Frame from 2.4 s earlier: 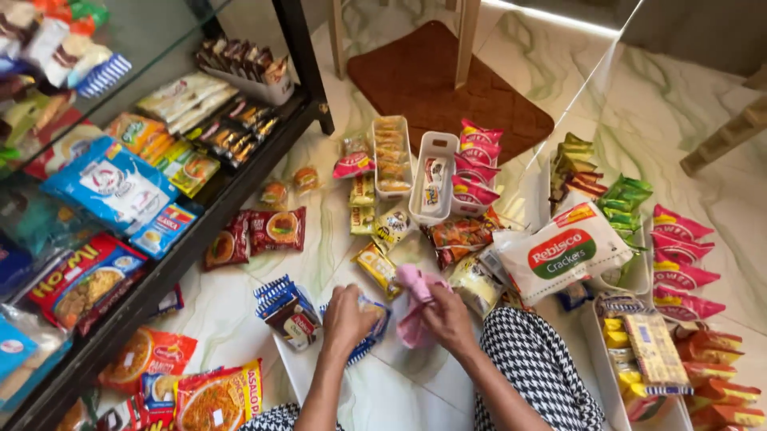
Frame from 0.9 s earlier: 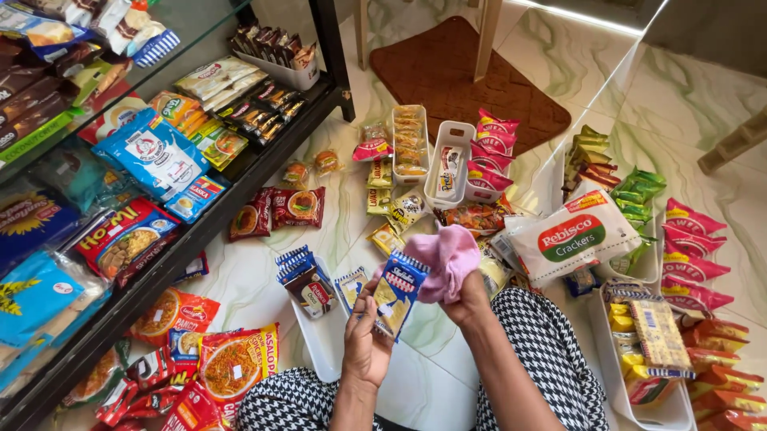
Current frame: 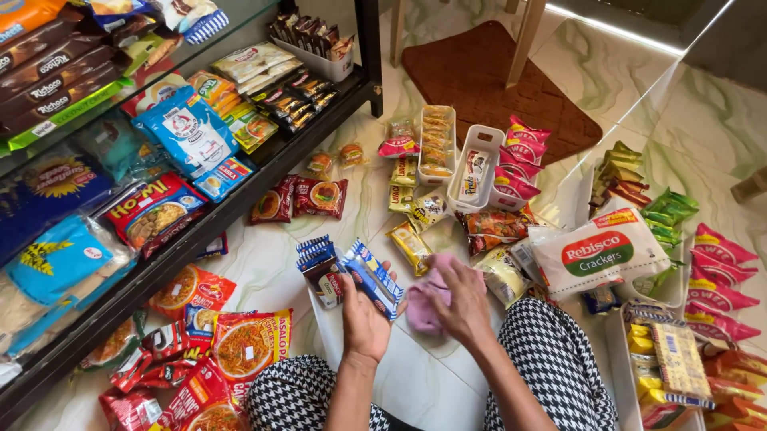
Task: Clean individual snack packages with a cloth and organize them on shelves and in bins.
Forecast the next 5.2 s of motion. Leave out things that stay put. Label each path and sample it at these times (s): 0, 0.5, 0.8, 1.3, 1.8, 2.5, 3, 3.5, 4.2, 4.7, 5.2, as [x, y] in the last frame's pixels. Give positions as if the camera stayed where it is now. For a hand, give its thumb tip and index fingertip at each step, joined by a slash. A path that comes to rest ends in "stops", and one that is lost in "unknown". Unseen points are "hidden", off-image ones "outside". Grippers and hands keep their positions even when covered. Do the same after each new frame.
pink cloth: [429, 299] [445, 287] [445, 287] [445, 287] [445, 287] [445, 287] [445, 287] [441, 301] [410, 304] [414, 298] [454, 269]
blue striped cracker packet: [372, 279] [349, 258] [331, 249] [327, 250] [331, 253] [319, 263] stops
blue striped cracker packet: [369, 303] [369, 303] [369, 303] [369, 303] [369, 303] [369, 303] [369, 303] [402, 316] hidden hidden [424, 305]
left hand: [343, 274]/[370, 258] [345, 275]/[323, 257] [304, 271]/[286, 253] [309, 286]/[285, 274] [314, 293]/[298, 286] [314, 299]/[298, 284] [321, 286]/[299, 269] [396, 292]/[390, 264] [400, 315]/[401, 309] [398, 313]/[405, 308] [410, 310]/[409, 304]
right hand: [429, 296]/[440, 266] [363, 282]/[360, 263] [330, 258]/[330, 245] [322, 256]/[323, 244] [326, 261]/[328, 248] [334, 268]/[321, 249] [390, 322]/[378, 295] [444, 327]/[435, 287] [414, 326]/[406, 295] [422, 319]/[420, 288] [452, 281]/[456, 265]

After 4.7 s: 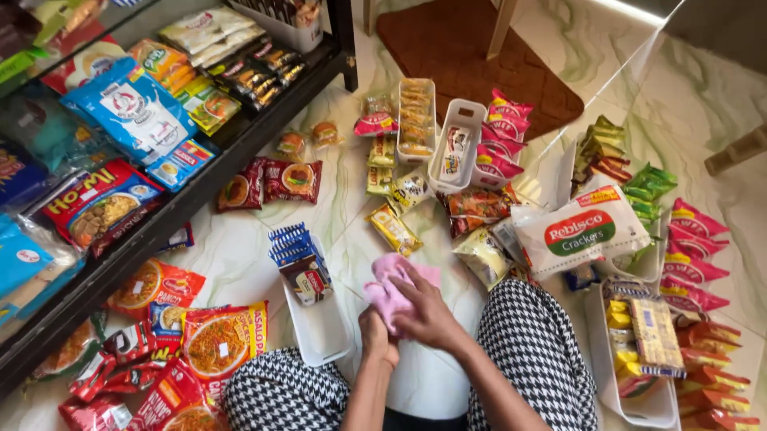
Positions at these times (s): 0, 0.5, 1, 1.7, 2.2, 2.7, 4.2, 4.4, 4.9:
pink cloth: [395, 287] [436, 256] [420, 274] stops
blue striped cracker packet: hidden [406, 291] [390, 308] [333, 251] [293, 250] [294, 248] [313, 200] stops
brown snack packets: [309, 280] [309, 280] [309, 280] [305, 285] [300, 281] [312, 288] [298, 285] [298, 281] [319, 238]
left hand: [380, 302]/[387, 296] [392, 298]/[391, 292] [385, 308]/[387, 299] [326, 283]/[307, 265] [306, 293]/[267, 273] [314, 298]/[290, 281] [311, 309]/[300, 300] [305, 292]/[289, 280] [311, 269]/[293, 259]
right hand: [405, 309]/[401, 277] [434, 268]/[438, 251] [410, 293]/[413, 265] [342, 267]/[332, 248] [300, 258]/[285, 243] [305, 257]/[288, 240] [300, 281]/[295, 268] [301, 276]/[296, 266] [323, 291]/[333, 251]

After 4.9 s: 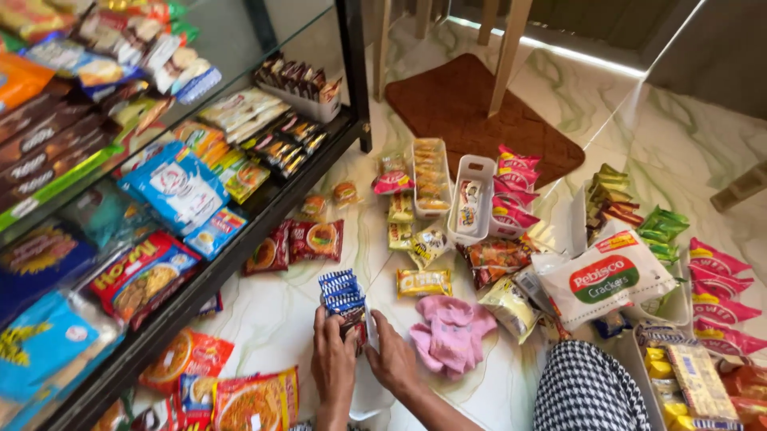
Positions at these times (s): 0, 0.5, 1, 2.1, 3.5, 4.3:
pink cloth: [452, 334] [452, 334] [452, 334] [490, 400] [481, 286] [430, 323]
white plastic bin with cracker packets: [364, 365] [365, 307] stops
yellow-green Lava Cake packet: [400, 207] [400, 207] [400, 207] [420, 287] [436, 330] hidden
yellow-green Lava Cake packet: [400, 236] [400, 236] [399, 232] hidden [400, 348] [400, 348]
white and brown cake packet: [429, 245] [429, 245] [427, 254] [444, 374] stops
left hand: [353, 328]/[336, 318] [364, 293]/[344, 246] [415, 240]/[410, 211] [444, 319]/[431, 293] [450, 332]/[427, 303] [442, 328]/[439, 303]
right hand: [365, 350]/[373, 308] [403, 267]/[411, 234] [409, 277]/[411, 245] [495, 381]/[483, 348] [485, 268]/[485, 257] [451, 309]/[453, 284]

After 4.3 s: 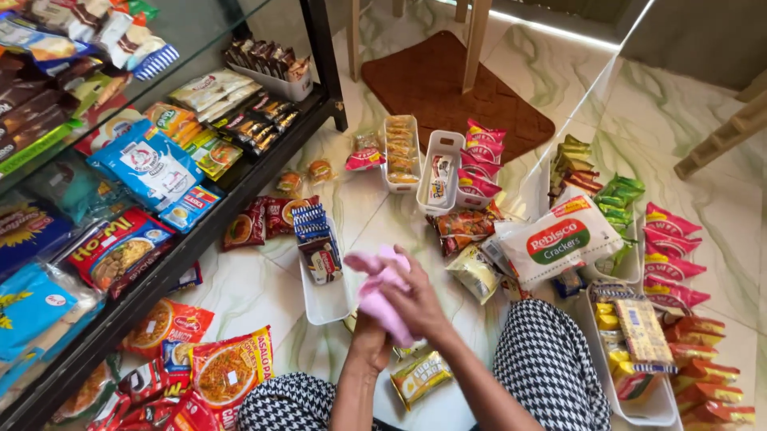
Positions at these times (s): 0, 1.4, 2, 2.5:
pink cloth: [383, 291] [431, 266] [431, 266] [416, 267]
yellow-green Lava Cake packet: hidden [343, 262] [318, 267] [319, 273]
left hand: [390, 294]/[390, 271] [342, 263]/[332, 250] [309, 273]/[296, 258] [380, 298]/[380, 276]
right hand: [393, 274]/[396, 250] [385, 275]/[392, 238] [334, 268]/[333, 252] [412, 293]/[403, 271]

